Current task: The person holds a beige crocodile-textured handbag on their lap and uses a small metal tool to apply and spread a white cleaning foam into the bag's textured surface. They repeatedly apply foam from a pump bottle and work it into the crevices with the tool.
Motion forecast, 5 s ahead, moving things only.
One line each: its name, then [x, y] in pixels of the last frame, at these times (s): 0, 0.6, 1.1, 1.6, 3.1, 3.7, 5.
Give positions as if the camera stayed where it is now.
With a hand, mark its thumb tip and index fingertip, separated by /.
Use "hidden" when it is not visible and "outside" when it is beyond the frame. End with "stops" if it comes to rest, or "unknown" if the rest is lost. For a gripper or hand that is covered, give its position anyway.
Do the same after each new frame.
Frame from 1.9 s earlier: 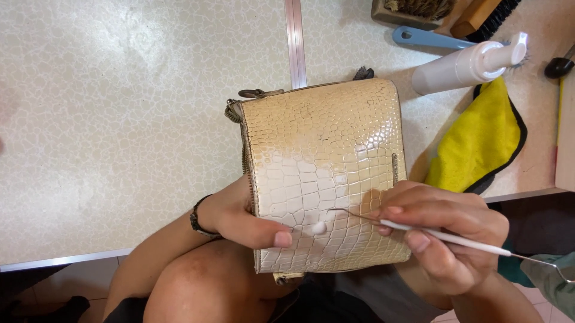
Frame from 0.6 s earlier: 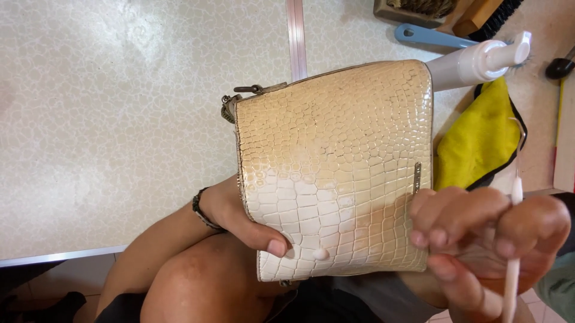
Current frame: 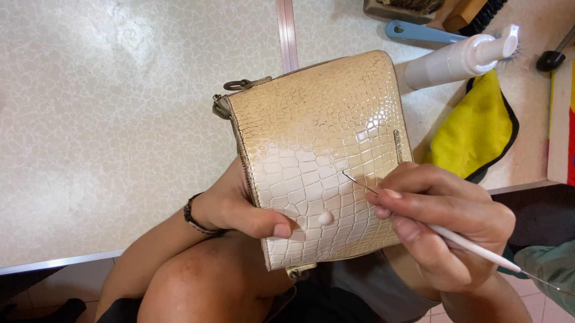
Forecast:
white-handled metal pick tool: [458, 240] [471, 238] [463, 246] [453, 253] [448, 255] stops
left hand: [293, 234]/[317, 210] [290, 232]/[326, 187] [289, 238]/[325, 214] stops
right hand: [403, 222]/[387, 195] [399, 234]/[395, 238] [387, 239]/[384, 238] [378, 244]/[377, 246] [380, 253]/[374, 253] stops

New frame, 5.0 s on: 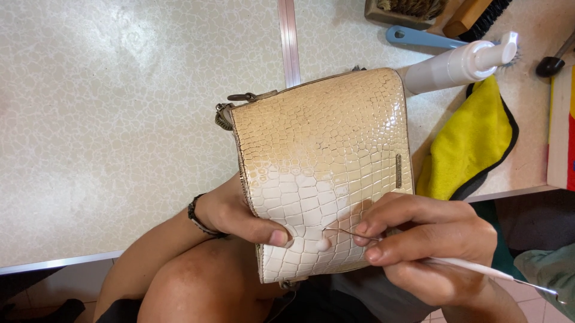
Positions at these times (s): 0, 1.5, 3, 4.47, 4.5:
white-handled metal pick tool: [445, 260] [444, 259] [430, 286] [446, 250] [446, 250]
left hand: [287, 244]/[323, 222] [290, 244]/[325, 228] [286, 240]/[322, 209] [288, 244]/[325, 227] [288, 244]/[325, 228]
right hand: [376, 260]/[372, 261] [376, 257]/[373, 259] [376, 282]/[357, 254] [380, 245]/[383, 246] [380, 246]/[383, 246]

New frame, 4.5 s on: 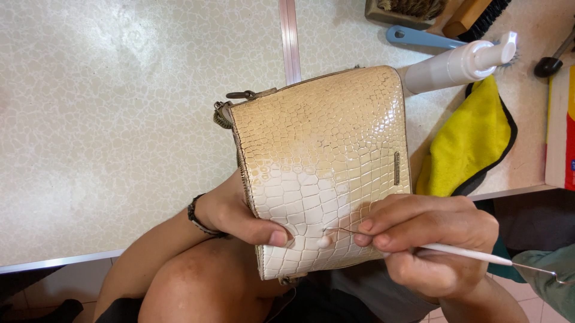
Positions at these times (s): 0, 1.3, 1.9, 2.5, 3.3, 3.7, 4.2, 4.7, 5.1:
left hand: [289, 242]/[326, 226] [287, 242]/[325, 225] [286, 242]/[322, 215] [287, 239]/[320, 203] [288, 243]/[324, 229] [286, 242]/[319, 214] [287, 244]/[319, 220] [286, 244]/[323, 227] [286, 243]/[322, 225]

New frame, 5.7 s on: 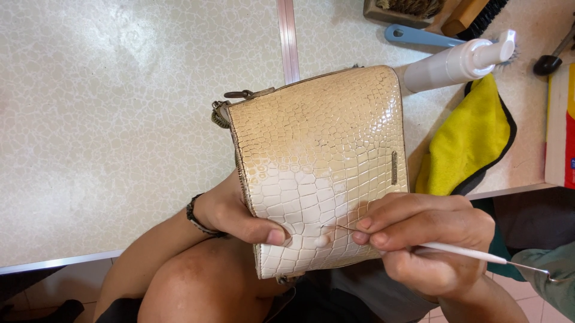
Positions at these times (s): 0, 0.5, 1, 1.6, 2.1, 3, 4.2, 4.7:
left hand: [286, 241]/[318, 211] [286, 243]/[323, 224] [284, 243]/[320, 213] [285, 244]/[322, 223] [285, 243]/[321, 228] [285, 244]/[321, 226] [284, 242]/[320, 216] [286, 237]/[318, 212]

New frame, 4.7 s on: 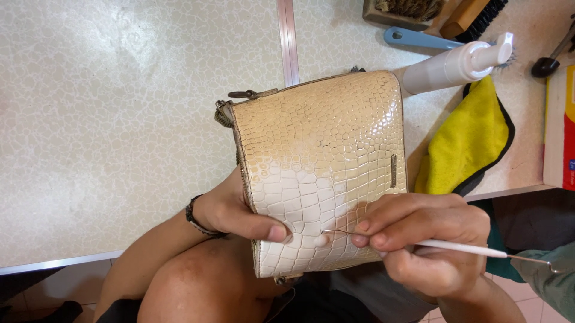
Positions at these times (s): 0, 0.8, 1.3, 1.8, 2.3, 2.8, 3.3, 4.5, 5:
beige crocodile-textured handbag: [321, 175] [310, 204] [313, 201] [308, 199] [306, 203] [305, 205] stops
white-handled metal pick tool: [441, 245] [419, 259] [424, 249] [403, 253] [393, 264] stops
left hand: [287, 236]/[318, 211] [264, 202]/[299, 172] [250, 195]/[295, 154] [235, 156]/[250, 205] [232, 181]/[291, 134] [227, 183]/[292, 134] [226, 188]/[289, 130] stops
right hand: [378, 242]/[381, 244] [381, 259]/[380, 246] [403, 249]/[399, 231] [367, 248]/[376, 240] [353, 252]/[366, 247] [353, 254]/[365, 250] [353, 261]/[365, 255] [353, 260]/[365, 254] [356, 259]/[366, 250]

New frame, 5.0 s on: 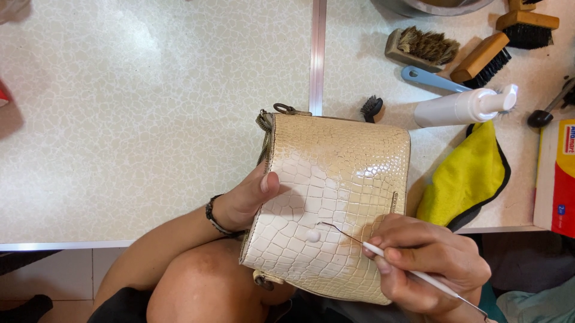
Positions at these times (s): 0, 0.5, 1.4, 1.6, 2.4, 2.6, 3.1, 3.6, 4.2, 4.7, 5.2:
right hand: [377, 261]/[388, 253] [377, 260]/[388, 254] [375, 260]/[388, 253] [377, 260]/[388, 254] [377, 270]/[391, 262] [375, 276]/[388, 266] [377, 284]/[388, 268] [377, 282]/[388, 268] [377, 283]/[388, 267] [377, 277]/[388, 265] [378, 281]/[388, 268]

